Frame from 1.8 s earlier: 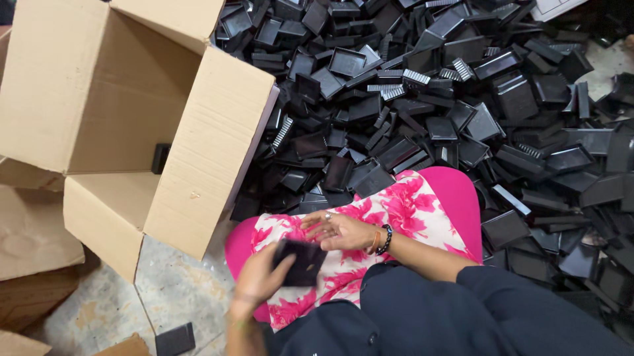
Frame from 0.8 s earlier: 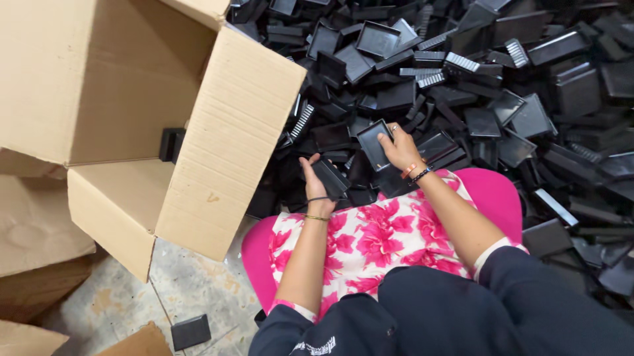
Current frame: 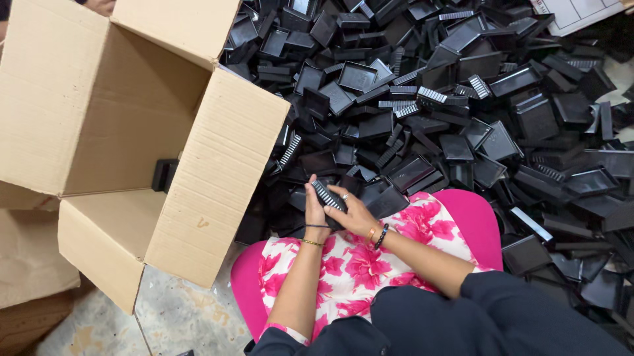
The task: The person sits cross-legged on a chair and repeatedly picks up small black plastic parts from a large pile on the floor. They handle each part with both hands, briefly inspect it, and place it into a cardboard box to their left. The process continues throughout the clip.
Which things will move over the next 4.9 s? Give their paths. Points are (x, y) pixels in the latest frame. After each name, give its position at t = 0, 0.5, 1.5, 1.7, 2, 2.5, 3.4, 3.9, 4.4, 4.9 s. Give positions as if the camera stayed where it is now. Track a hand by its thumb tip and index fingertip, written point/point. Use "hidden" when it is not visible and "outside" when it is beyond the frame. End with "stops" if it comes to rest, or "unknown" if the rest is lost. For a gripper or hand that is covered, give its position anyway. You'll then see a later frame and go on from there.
black plastic case half: (375, 126) (375, 126) (375, 126) (372, 127) (331, 181) (327, 194) (334, 196) stops
black plastic tray with ribbed edge: hidden hidden hidden hidden hidden (378, 102) (337, 191) (335, 192) (333, 195) (332, 198)
left hand: (305, 186)/(316, 175) (294, 185)/(316, 181) (338, 181)/(330, 171) (333, 178)/(326, 172) (318, 171)/(308, 163) (316, 174)/(315, 171) (308, 175)/(325, 166) (303, 174)/(327, 172) stops
right hand: (327, 210)/(330, 187) (335, 214)/(339, 196) (381, 127)/(384, 118) (373, 127)/(369, 123) (329, 184)/(331, 178) (357, 116)/(357, 110) (339, 205)/(341, 185) (337, 216)/(337, 189) (333, 216)/(334, 188) (332, 218)/(334, 191)

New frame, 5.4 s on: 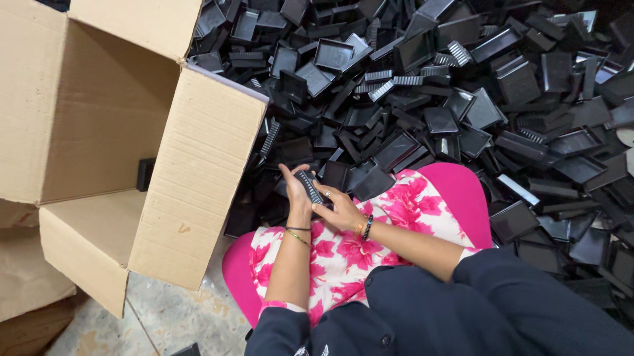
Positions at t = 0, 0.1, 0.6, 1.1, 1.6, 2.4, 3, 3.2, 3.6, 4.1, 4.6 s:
black plastic tray with ribbed edge: (312, 187) (314, 190) (312, 188) (156, 140) hidden hidden hidden hidden hidden hidden hidden
black plastic case half: hidden hidden hidden (390, 122) (301, 180) (328, 195) (323, 191) (321, 192) (317, 181) (200, 170) hidden
black plastic tray with ribbed edge: hidden hidden hidden hidden hidden (351, 171) (327, 183) (325, 189) (320, 178) (203, 167) hidden
left hand: (279, 162)/(306, 162) (278, 162)/(304, 164) (308, 185)/(288, 185) (305, 173)/(292, 165) (275, 167)/(280, 152) (325, 168)/(330, 164) (295, 168)/(315, 160) (291, 170)/(316, 168) (286, 165)/(305, 170) (210, 177)/(161, 189) (319, 173)/(328, 174)
right hand: (313, 210)/(314, 183) (313, 214)/(315, 182) (329, 209)/(325, 188) (385, 116)/(392, 105) (323, 166)/(328, 162) (356, 159)/(355, 159) (329, 191)/(330, 173) (325, 205)/(325, 186) (330, 194)/(335, 175) (362, 150)/(362, 131) (369, 129)/(373, 118)

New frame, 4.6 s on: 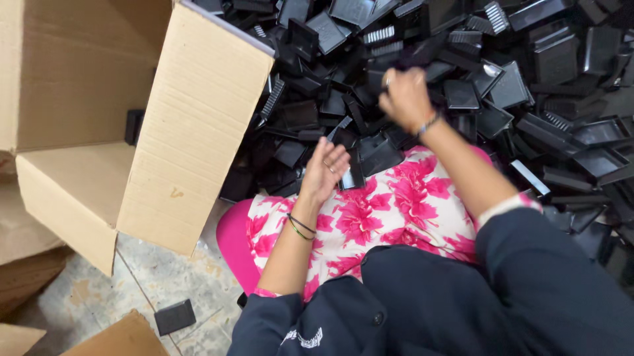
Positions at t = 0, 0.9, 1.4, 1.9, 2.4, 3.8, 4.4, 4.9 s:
black plastic tray with ribbed edge: (394, 71) (323, 168) (324, 168) (324, 162) (318, 155) (330, 185) (325, 165) (326, 166)
black plastic case half: hidden (349, 84) (333, 145) (331, 157) (322, 157) (350, 175) hidden hidden
black plastic case half: hidden hidden hidden hidden hidden hidden (395, 84) (337, 137)
left hand: (323, 140)/(332, 141) (318, 134)/(319, 131) (304, 137)/(320, 136) (296, 135)/(320, 132) (320, 149)/(310, 124) (345, 159)/(353, 152) (327, 136)/(329, 131) (318, 132)/(324, 128)
right hand: (381, 96)/(387, 84) (356, 86)/(357, 75) (330, 162)/(338, 130) (330, 169)/(329, 144) (333, 155)/(329, 148) (347, 165)/(332, 157) (392, 93)/(401, 82) (336, 157)/(345, 129)

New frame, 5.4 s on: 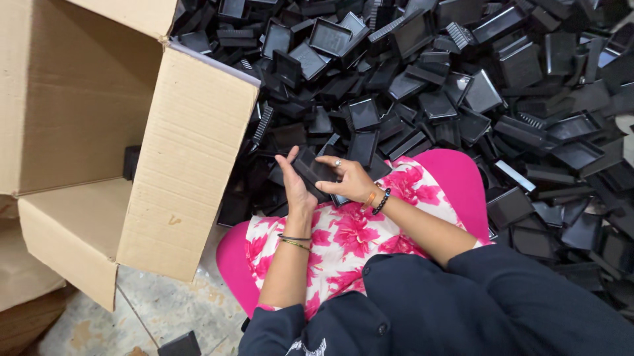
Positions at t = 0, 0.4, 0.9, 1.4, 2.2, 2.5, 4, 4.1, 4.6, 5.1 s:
black plastic tray with ribbed edge: (312, 178) (306, 163) (94, 185) hidden hidden hidden hidden hidden hidden hidden
black plastic case half: (317, 172) (308, 163) (97, 180) hidden hidden hidden hidden hidden hidden hidden
left hand: (278, 160)/(298, 147) (308, 158)/(294, 132) (111, 173)/(35, 217) (367, 157)/(368, 149) (371, 158)/(387, 136) (371, 160)/(387, 139) (307, 208)/(274, 195) (310, 205)/(285, 194) (280, 233)/(273, 225) (345, 188)/(342, 181)
right hand: (320, 187)/(317, 161) (328, 167)/(320, 154) (308, 170)/(306, 144) (476, 177)/(477, 181) (453, 174)/(432, 169) (460, 176)/(429, 172) (394, 185)/(407, 153) (395, 180)/(407, 150) (426, 156)/(445, 135) (485, 190)/(484, 189)

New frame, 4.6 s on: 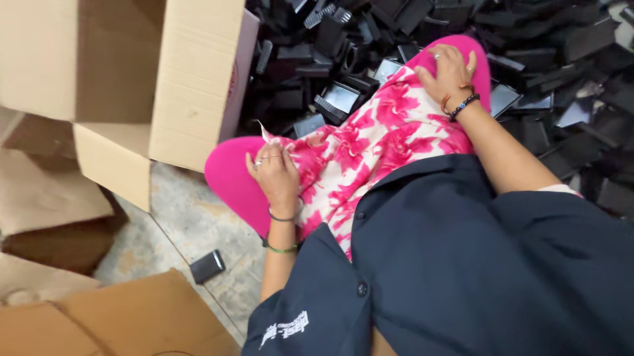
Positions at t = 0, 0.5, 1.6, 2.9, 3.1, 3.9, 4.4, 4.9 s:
black plastic tray with ribbed edge: hidden hidden hidden hidden hidden hidden (346, 68) (377, 85)
left hand: (286, 150)/(280, 143) (345, 118)/(341, 111) (367, 131)/(363, 130) (299, 103)/(285, 114) (327, 100)/(314, 99) (274, 135)/(252, 150) (297, 102)/(293, 86) (308, 118)/(275, 114)
right hand: (413, 68)/(429, 47) (477, 100)/(478, 103) (471, 89)/(481, 84) (279, 82)/(264, 64) (314, 81)/(298, 69) (320, 146)/(315, 125) (348, 101)/(347, 93) (379, 102)/(383, 85)

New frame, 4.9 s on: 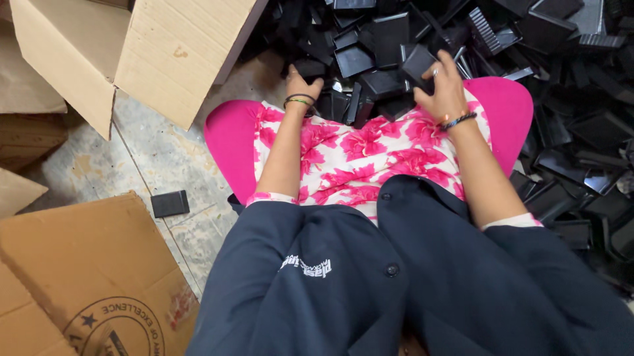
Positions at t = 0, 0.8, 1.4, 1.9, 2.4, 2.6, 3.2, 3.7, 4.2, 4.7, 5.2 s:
black plastic case half: (308, 71) (343, 92) (338, 99) (341, 99) outside hidden hidden hidden hidden hidden hidden
black plastic tray with ribbed edge: (420, 67) (379, 82) (344, 95) (344, 96) outside hidden hidden hidden hidden hidden hidden
black plastic case half: (391, 40) (391, 40) (391, 40) (391, 40) (391, 40) (391, 40) (400, 35) (366, 56) (350, 91) (335, 102) outside
black plastic tray with ribbed edge: hidden hidden (416, 71) (416, 71) (413, 64) (414, 63) (421, 77) (381, 76) (357, 94) (338, 104) outside
left hand: (326, 71)/(290, 51) (341, 92)/(326, 62) (312, 72)/(336, 65) (323, 76)/(322, 79) outside (310, 19)/(295, 7) (413, 41)/(403, 3) (360, 77)/(354, 52) (321, 70)/(344, 52) (341, 97)/(335, 72) (194, 1)/outside
right hand: (413, 90)/(427, 73) (384, 96)/(391, 68) (339, 115)/(345, 92) (350, 117)/(358, 103) (394, 68)/(409, 47) (401, 72)/(423, 57) (409, 98)/(433, 81) (371, 97)/(391, 73) (353, 114)/(361, 87) (355, 113)/(356, 90) (380, 96)/(387, 66)

